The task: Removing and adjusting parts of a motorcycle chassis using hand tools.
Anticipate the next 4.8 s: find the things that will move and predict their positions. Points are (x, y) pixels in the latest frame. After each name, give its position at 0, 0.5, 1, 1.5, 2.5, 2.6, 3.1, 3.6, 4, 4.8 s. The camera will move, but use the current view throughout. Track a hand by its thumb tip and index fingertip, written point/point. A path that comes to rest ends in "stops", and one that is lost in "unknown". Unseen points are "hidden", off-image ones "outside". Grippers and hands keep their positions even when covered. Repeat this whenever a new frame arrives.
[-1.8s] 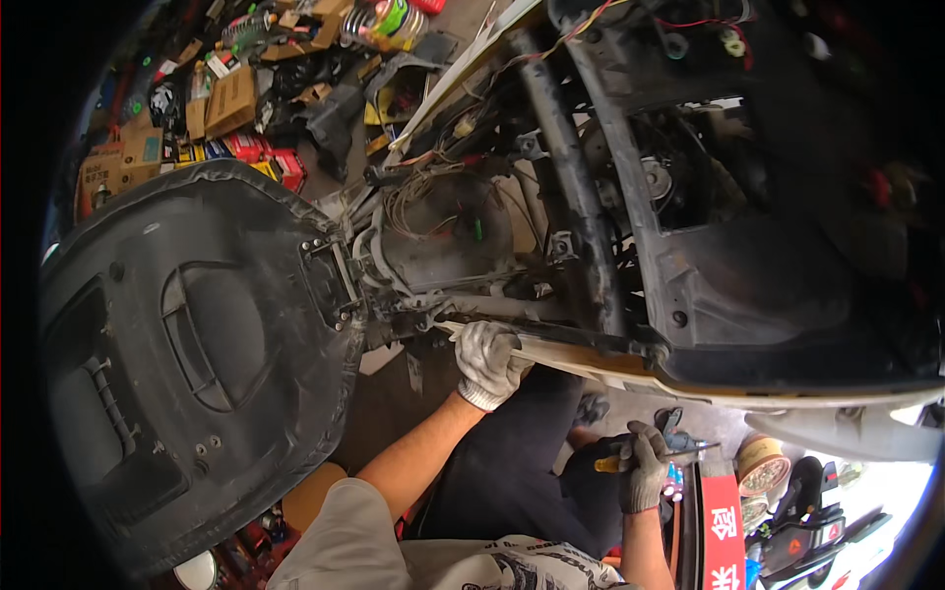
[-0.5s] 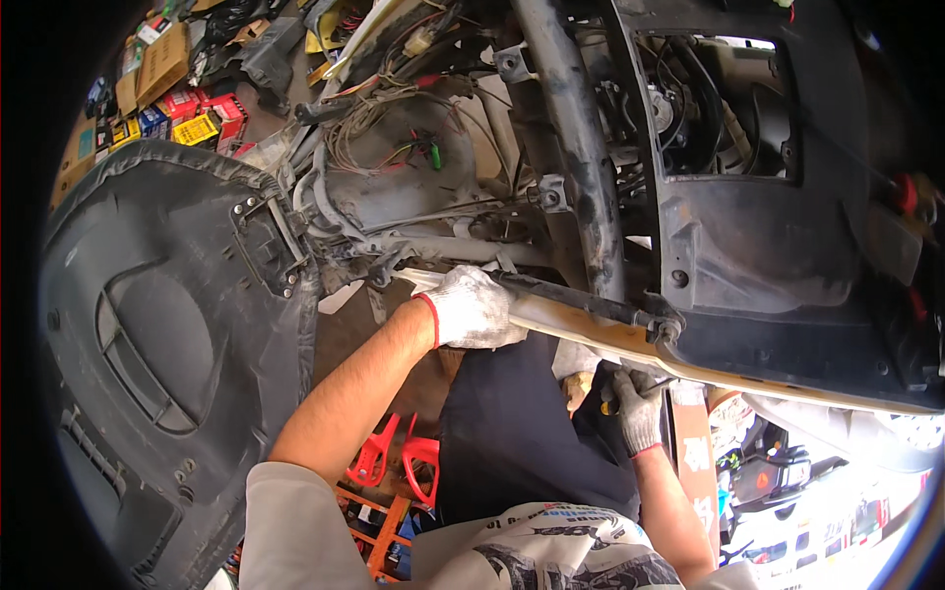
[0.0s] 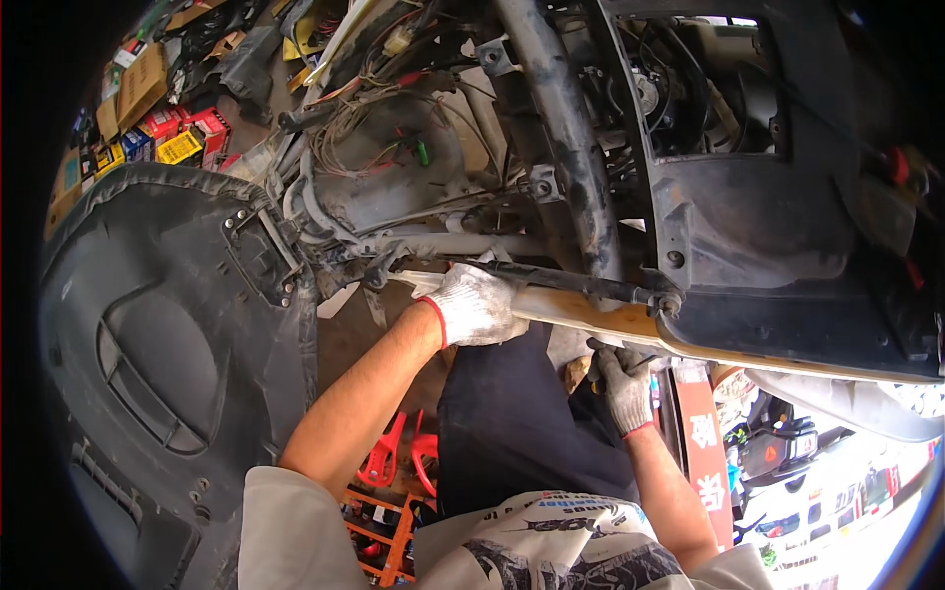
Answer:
yellow-handled screwdriver: (614, 375) hidden hidden hidden (616, 360) (615, 360) (615, 358) (610, 357) (607, 360) (593, 362)
white scooter side panel: (642, 330) (635, 332) (639, 332) (643, 334) (649, 336) (648, 330) (650, 333) (647, 334) (717, 253) (717, 253)
left hand: (513, 315)/(499, 306) (516, 318)/(516, 304) (511, 322)/(498, 309) (515, 320)/(490, 311) (515, 321)/(504, 312) (514, 321)/(504, 313) (524, 321)/(498, 313) (515, 321)/(498, 312) (462, 299)/(474, 296) (591, 359)/(590, 356)
right hand: (605, 352)/(592, 346) (588, 352)/(579, 348) (589, 348)/(577, 345) (598, 354)/(589, 351) (595, 355)/(591, 352) (595, 356)/(591, 352) (597, 357)/(593, 352) (591, 356)/(592, 343) (601, 363)/(596, 354) (570, 373)/(568, 365)

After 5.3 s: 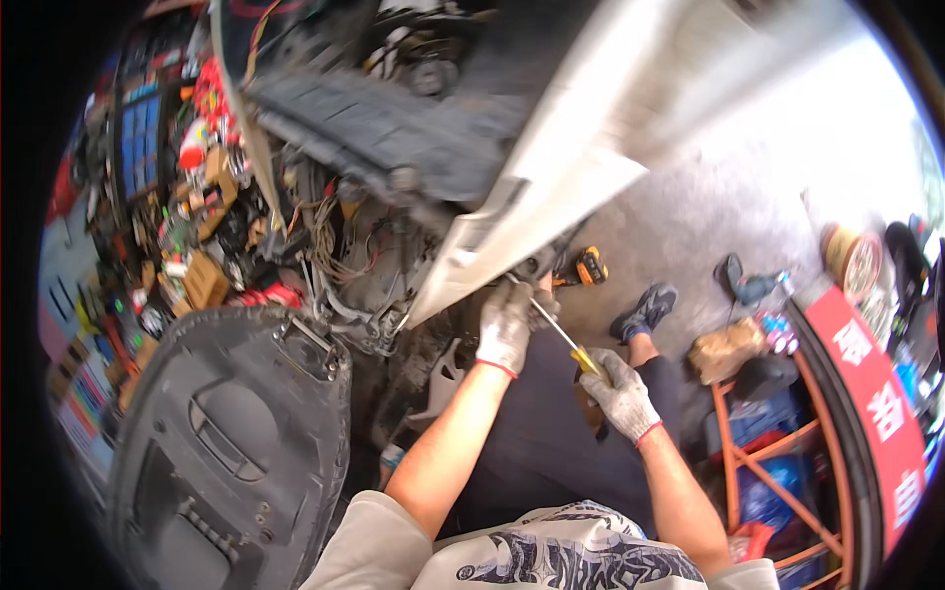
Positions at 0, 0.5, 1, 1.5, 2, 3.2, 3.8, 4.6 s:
yellow-handled screwdriver: (570, 345) (564, 326) (559, 315) (554, 314) (548, 307) (553, 304) (547, 310) (553, 304)
left hand: (525, 284)/(534, 288) (505, 269)/(507, 270) stops
right hand: (587, 381)/(589, 361) (588, 358)/(595, 340) (591, 341)/(587, 326) (590, 340)/(576, 330) (625, 294)/(607, 298) (629, 315)/(613, 311) (579, 315)/(569, 317) (595, 305)/(582, 309)

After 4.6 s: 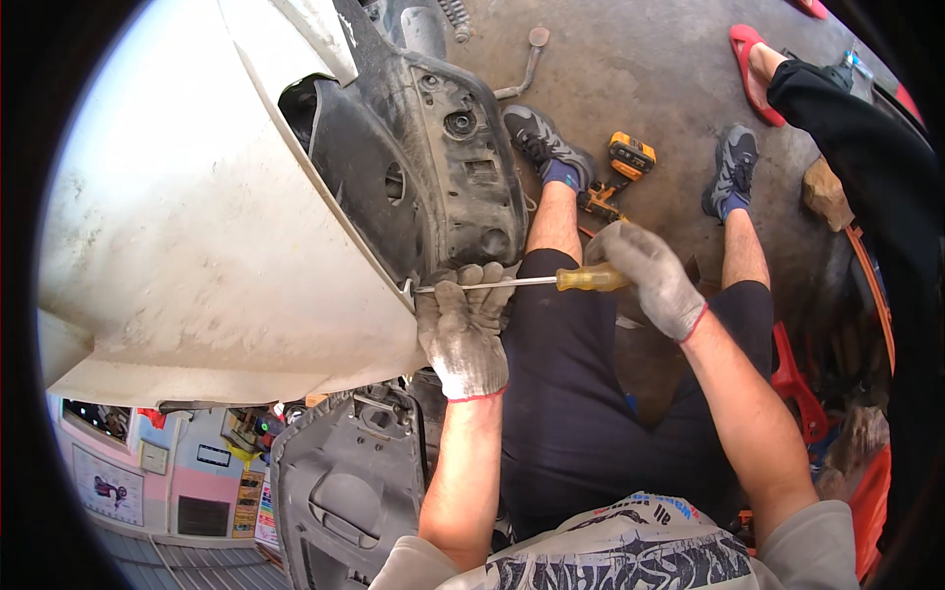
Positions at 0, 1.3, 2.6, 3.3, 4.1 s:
right hand: (610, 243)/(599, 256) (611, 254)/(592, 271) (639, 175)/(615, 188) (648, 206)/(630, 221) (651, 203)/(634, 220)

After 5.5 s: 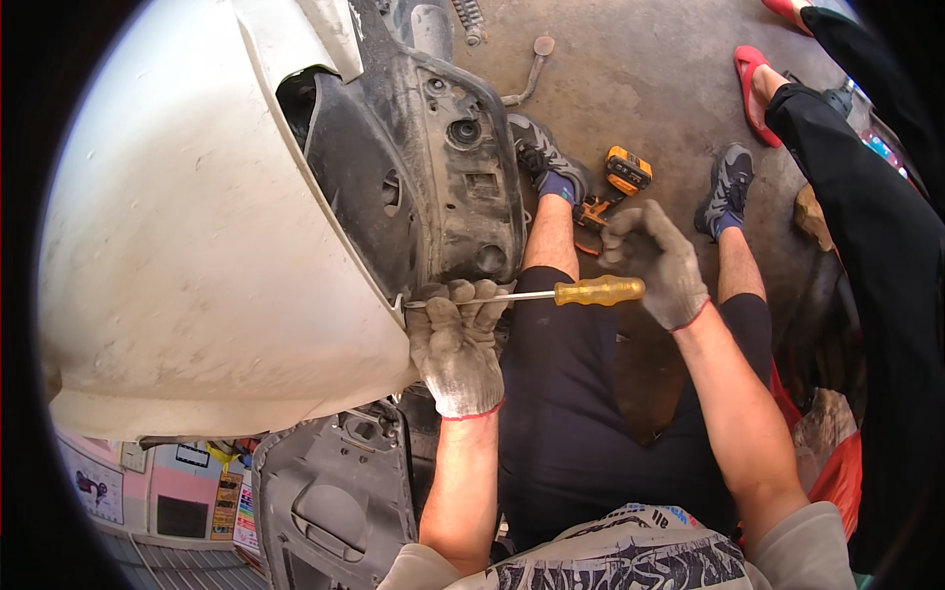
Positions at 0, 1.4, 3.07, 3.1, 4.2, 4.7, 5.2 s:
yellow-handled screwdriver: (540, 295) (544, 292) (544, 291) (545, 290) (564, 301) (663, 290) (685, 289)
left hand: (437, 301)/(445, 291) (440, 302)/(449, 289) (438, 301)/(448, 287) (439, 301)/(448, 287) (464, 300)/(475, 289) (486, 367)/(479, 349) (415, 410)/(410, 403)
right hand: (649, 209)/(625, 228) (609, 260)/(597, 268) (658, 196)/(635, 216) (660, 193)/(636, 213) (610, 326)/(605, 309) (678, 340)/(669, 324) (696, 338)/(695, 322)

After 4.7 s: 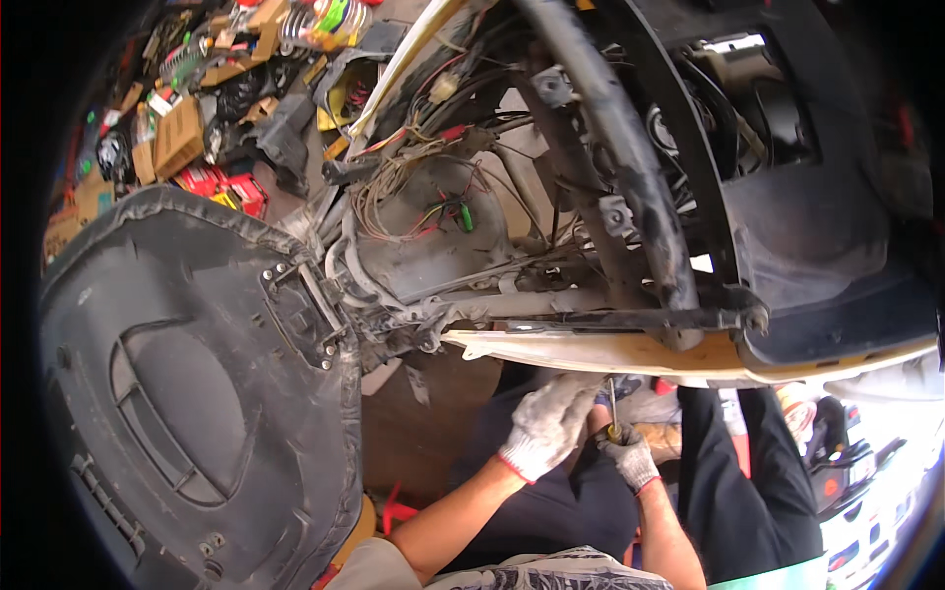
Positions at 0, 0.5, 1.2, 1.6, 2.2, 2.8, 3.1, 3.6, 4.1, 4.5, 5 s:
yellow-handled screwdriver: (614, 416) (634, 429) (621, 431) (616, 425) (616, 423) (613, 421) (618, 416) (626, 388) (622, 366) (631, 375) (634, 358)
white scooter side panel: (679, 360) (679, 360) (695, 367) (693, 369) (695, 371) (698, 372) (704, 371) (740, 347) (687, 291) (725, 343) (727, 318)
left hand: (583, 396)/(589, 383) (543, 392)/(547, 385) (553, 375)/(568, 355) (569, 370)/(570, 361) (569, 371)/(559, 372) (567, 369)/(561, 367) (559, 364)/(568, 349) (536, 325)/(546, 311) (499, 295)/(508, 271) (549, 321)/(559, 305) (555, 299)/(555, 291)
right hand: (601, 445)/(602, 434) (618, 450)/(621, 442) (611, 449)/(614, 439) (606, 440)/(609, 435) (608, 437)/(611, 430) (604, 434)/(609, 428) (611, 423)/(614, 418) (623, 415)/(625, 411) (620, 389)/(619, 391) (622, 401)/(626, 401) (627, 382)/(628, 383)

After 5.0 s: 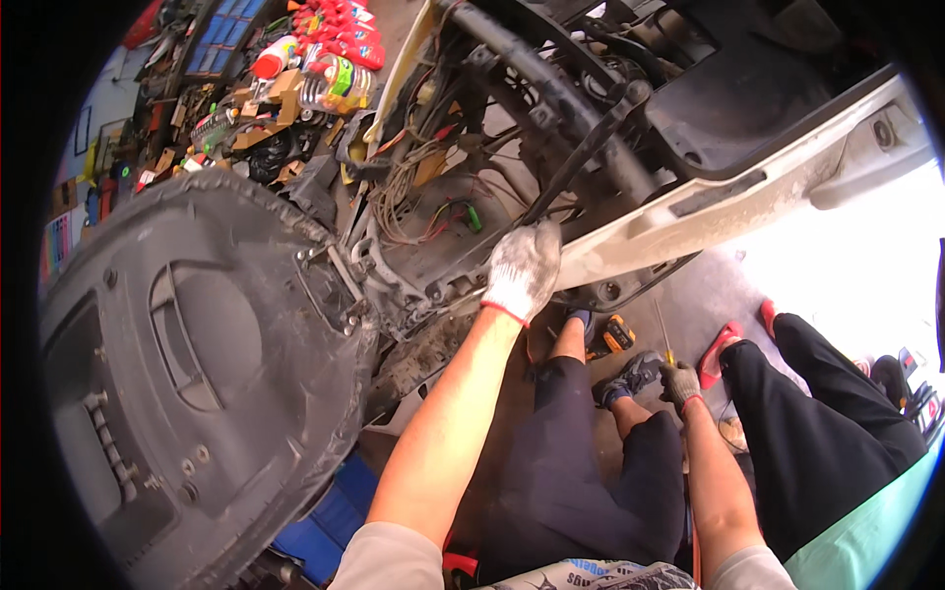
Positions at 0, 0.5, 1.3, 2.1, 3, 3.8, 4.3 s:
yellow-handled screwdriver: (667, 350) (646, 353) (585, 390) (585, 390) hidden hidden hidden
orange-handled pliers: hidden (542, 373) (541, 355) (545, 380) (785, 554) hidden hidden
white scooter side panel: (709, 209) (664, 213) (431, 221) (510, 211) (649, 171) (763, 205) (791, 218)
left hand: (548, 240)/(547, 235) (542, 225)/(536, 220) (506, 290)/(504, 285) (527, 266)/(527, 252) (527, 207)/(524, 223) (552, 241)/(549, 252) (556, 261)/(555, 271)
right hand: (660, 363)/(662, 366) (635, 371)/(638, 373) (544, 365)/(545, 362) (541, 391)/(544, 381) (664, 502)/(664, 486) (765, 458)/(770, 441) (780, 316)/(757, 228)

